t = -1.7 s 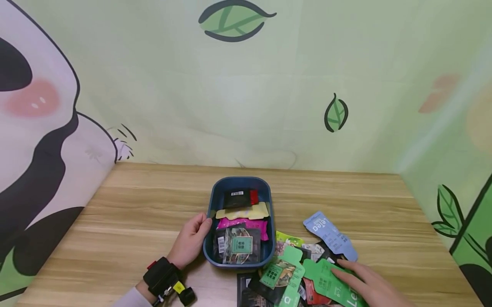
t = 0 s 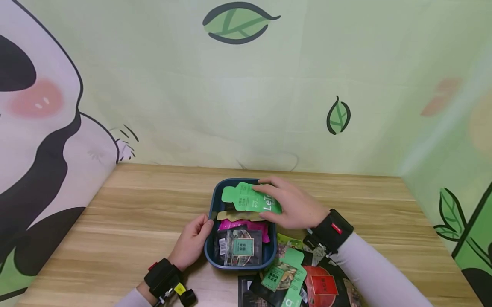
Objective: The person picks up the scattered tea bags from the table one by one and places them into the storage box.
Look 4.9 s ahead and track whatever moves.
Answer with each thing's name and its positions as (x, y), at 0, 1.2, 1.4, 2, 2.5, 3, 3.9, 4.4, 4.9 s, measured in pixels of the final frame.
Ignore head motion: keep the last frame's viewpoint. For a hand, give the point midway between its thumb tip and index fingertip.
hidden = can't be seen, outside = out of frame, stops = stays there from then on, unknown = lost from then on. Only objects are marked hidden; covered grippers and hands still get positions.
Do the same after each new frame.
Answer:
green LeTea pouch: (252, 199) (238, 204) stops
light blue LeTea pouch: (323, 236) (323, 236) (323, 236) (322, 231) (325, 230) (324, 226) (299, 200) (256, 195) (240, 195)
right hand: (253, 197) (259, 196) (276, 199) (311, 223) (315, 223) (313, 219) (291, 197) (253, 191) (237, 191)

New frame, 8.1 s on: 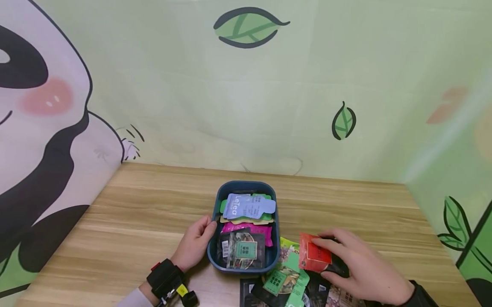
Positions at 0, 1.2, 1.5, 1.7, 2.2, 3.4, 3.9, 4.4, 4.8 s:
red and black tea packet: (321, 256) (241, 251) stops
black tea packet with green label: (276, 285) (276, 285) (276, 285) (276, 285) (273, 284) (289, 281) (300, 250) (282, 233) (251, 228)
right hand: (307, 250) (255, 241) (272, 254) (279, 264) (281, 286) (284, 275) (292, 246) (279, 230) (249, 225)

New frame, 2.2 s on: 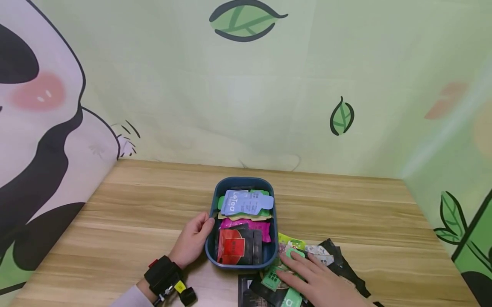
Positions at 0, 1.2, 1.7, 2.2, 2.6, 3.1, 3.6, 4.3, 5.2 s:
black tea packet with green label: (271, 281) (287, 277) (298, 246) (279, 229) (247, 225) (227, 221) stops
mint green LeTea pouch: (293, 294) (293, 294) (293, 294) (293, 294) (293, 294) (293, 294) (293, 294) (301, 283) (301, 279)
right hand: (279, 282) (282, 271) (290, 242) (277, 226) (247, 222) (243, 229) (277, 257) (289, 282) (288, 282)

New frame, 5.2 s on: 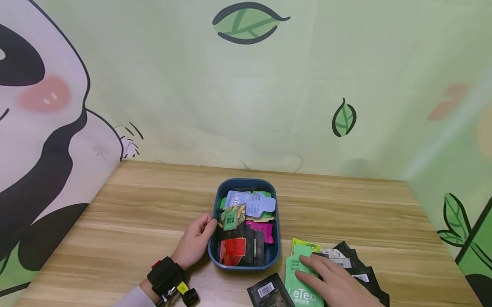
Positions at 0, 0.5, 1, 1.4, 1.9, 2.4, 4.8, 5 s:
mint green LeTea pouch: (304, 280) (305, 278) (311, 258) (295, 237) (250, 229) (232, 235) stops
black tea packet with barcode: (362, 281) (362, 281) (362, 281) (362, 281) (362, 281) (362, 281) (362, 281) (349, 280)
right hand: (291, 283) (289, 280) (296, 257) (283, 238) (243, 230) (232, 233) unknown

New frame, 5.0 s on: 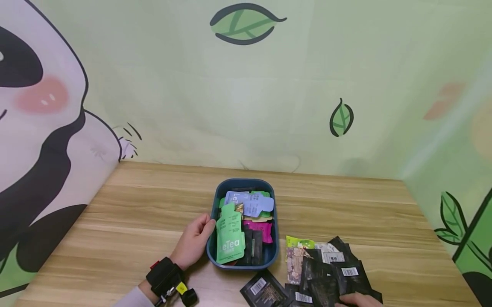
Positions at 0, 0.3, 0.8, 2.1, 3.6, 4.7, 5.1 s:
black tea packet with barcode: (346, 278) (338, 269) (297, 266) (253, 247) stops
black tea packet with pink picture: hidden hidden hidden hidden (349, 295) (280, 247) (250, 241)
right hand: (327, 293) (312, 290) (283, 259) (272, 249) (336, 291) (268, 242) (241, 237)

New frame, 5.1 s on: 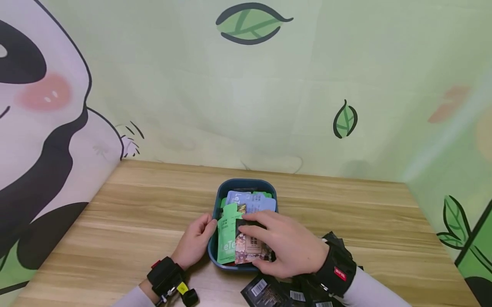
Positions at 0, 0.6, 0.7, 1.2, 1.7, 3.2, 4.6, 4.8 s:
black tea packet with pink picture: (252, 242) (250, 224) (251, 221) (255, 213) stops
black tea packet with barcode: (319, 294) (319, 294) (319, 294) (319, 294) (319, 294) (321, 294) (315, 286) (310, 269)
right hand: (244, 238) (241, 221) (242, 218) (245, 210) (260, 217) (309, 286) (303, 280) (298, 264)

